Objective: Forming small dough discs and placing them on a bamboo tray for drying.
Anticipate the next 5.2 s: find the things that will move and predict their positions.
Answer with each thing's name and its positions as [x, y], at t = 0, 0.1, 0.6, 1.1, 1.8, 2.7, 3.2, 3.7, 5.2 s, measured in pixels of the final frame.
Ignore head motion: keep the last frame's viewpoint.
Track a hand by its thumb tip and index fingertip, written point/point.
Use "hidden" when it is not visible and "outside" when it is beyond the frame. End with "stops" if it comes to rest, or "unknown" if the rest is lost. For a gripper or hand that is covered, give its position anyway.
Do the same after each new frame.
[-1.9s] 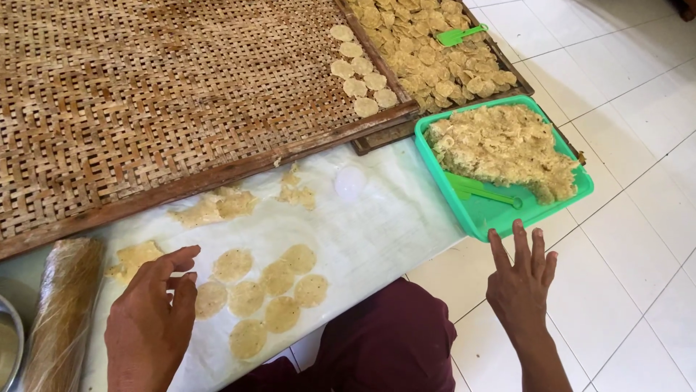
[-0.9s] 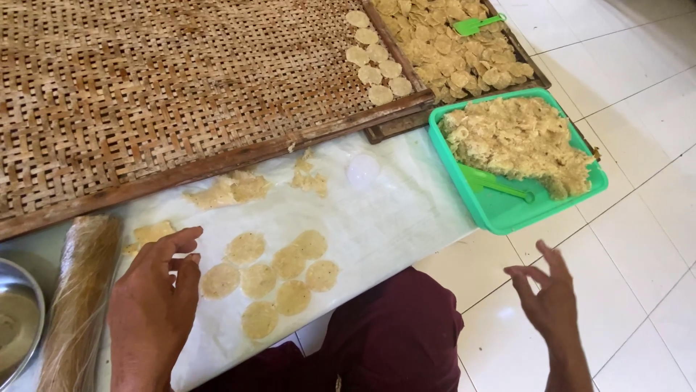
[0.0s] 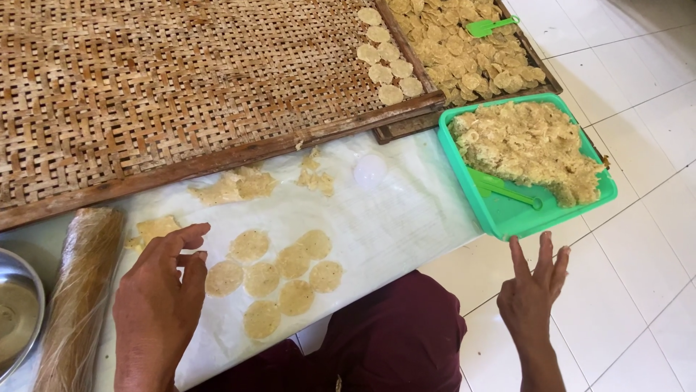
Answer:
thin yellow dough disc: [250, 245] [250, 245] [250, 245] [250, 245] [245, 260] [266, 230] [278, 214] [353, 71] [331, 39]
left hand: [198, 256]/[202, 232] [197, 257]/[201, 230] [176, 260]/[183, 232] [129, 279]/[133, 247] [131, 277]/[127, 246] [137, 278]/[131, 245] [142, 276]/[140, 246] [177, 256]/[176, 231] [156, 267]/[158, 235]
right hand: [516, 285]/[508, 243] [505, 296]/[491, 265] [492, 245]/[488, 228] [245, 276]/[241, 261] [229, 279]/[219, 266] [229, 268]/[220, 258] [267, 213]/[253, 201] [354, 63]/[349, 51] [378, 33]/[377, 34]

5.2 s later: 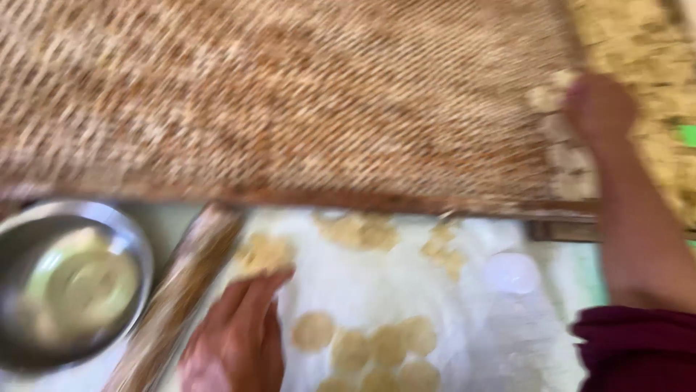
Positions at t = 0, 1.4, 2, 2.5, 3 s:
thin yellow dough disc: [313, 331] hidden hidden hidden [281, 309]
left hand: [273, 308]/[287, 273] [245, 337]/[253, 280] [245, 336]/[253, 280] [236, 324]/[245, 281] [236, 329]/[247, 281]
right hand: [576, 101]/[574, 102] [316, 338]/[301, 317] [313, 330]/[297, 310] [306, 315]/[297, 299] [331, 283]/[314, 268]

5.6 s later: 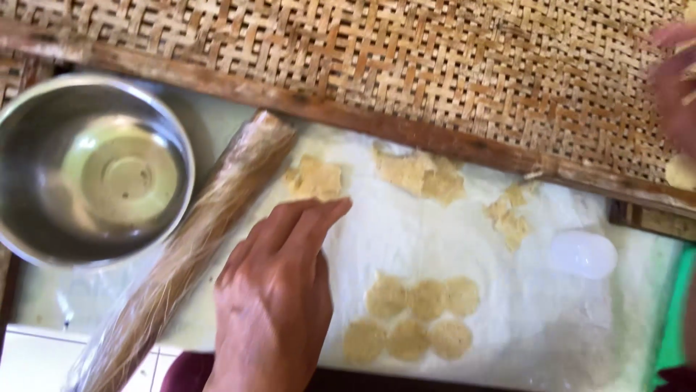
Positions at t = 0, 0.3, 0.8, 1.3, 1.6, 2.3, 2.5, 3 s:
left hand: [307, 249]/[338, 202] [314, 256]/[344, 216] [314, 269]/[335, 223] [313, 260]/[338, 224] [315, 259]/[338, 223] [319, 264]/[340, 223] stops

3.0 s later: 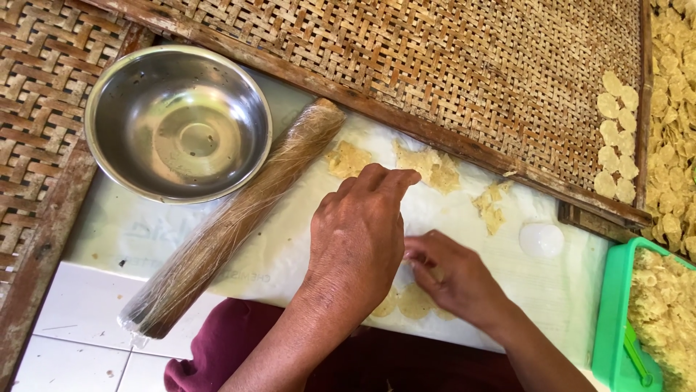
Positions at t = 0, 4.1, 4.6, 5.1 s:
thin yellow dough disc: [612, 83] hidden hidden [675, 70]
thin yellow dough disc: [405, 272] [637, 78] [647, 74] [672, 77]
right hand: [410, 268]/[402, 245] [635, 74]/[652, 75] [654, 78]/[655, 60] outside

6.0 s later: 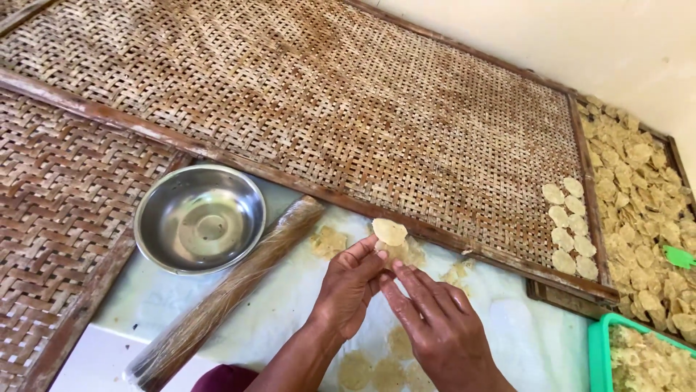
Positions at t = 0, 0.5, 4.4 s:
thin yellow dough disc: [391, 252] [404, 267] [343, 333]
thin yellow dough disc: [389, 231] [412, 247] [584, 155]
left hand: [383, 250]/[393, 242] [398, 278]/[412, 246] [370, 312]/[376, 282]
right hand: [410, 307]/[387, 276] [415, 274]/[422, 247] [543, 185]/[538, 186]

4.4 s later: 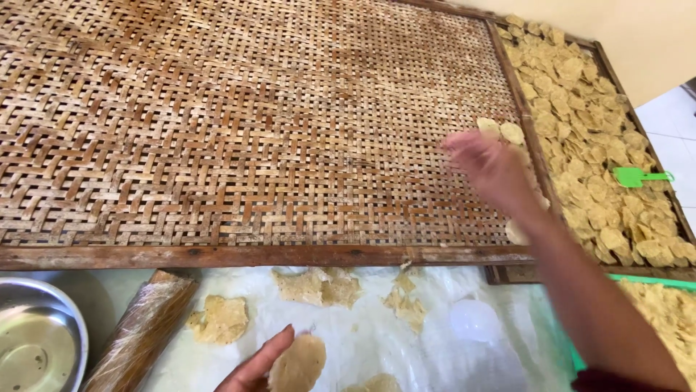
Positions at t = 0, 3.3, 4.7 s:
thin yellow dough disc: [297, 364] [529, 84] [529, 84]
left hand: [281, 389]/[290, 333] [194, 381]/[218, 351] outside/[135, 378]
right hand: [453, 157]/[448, 158] [535, 127]/[542, 118] outside

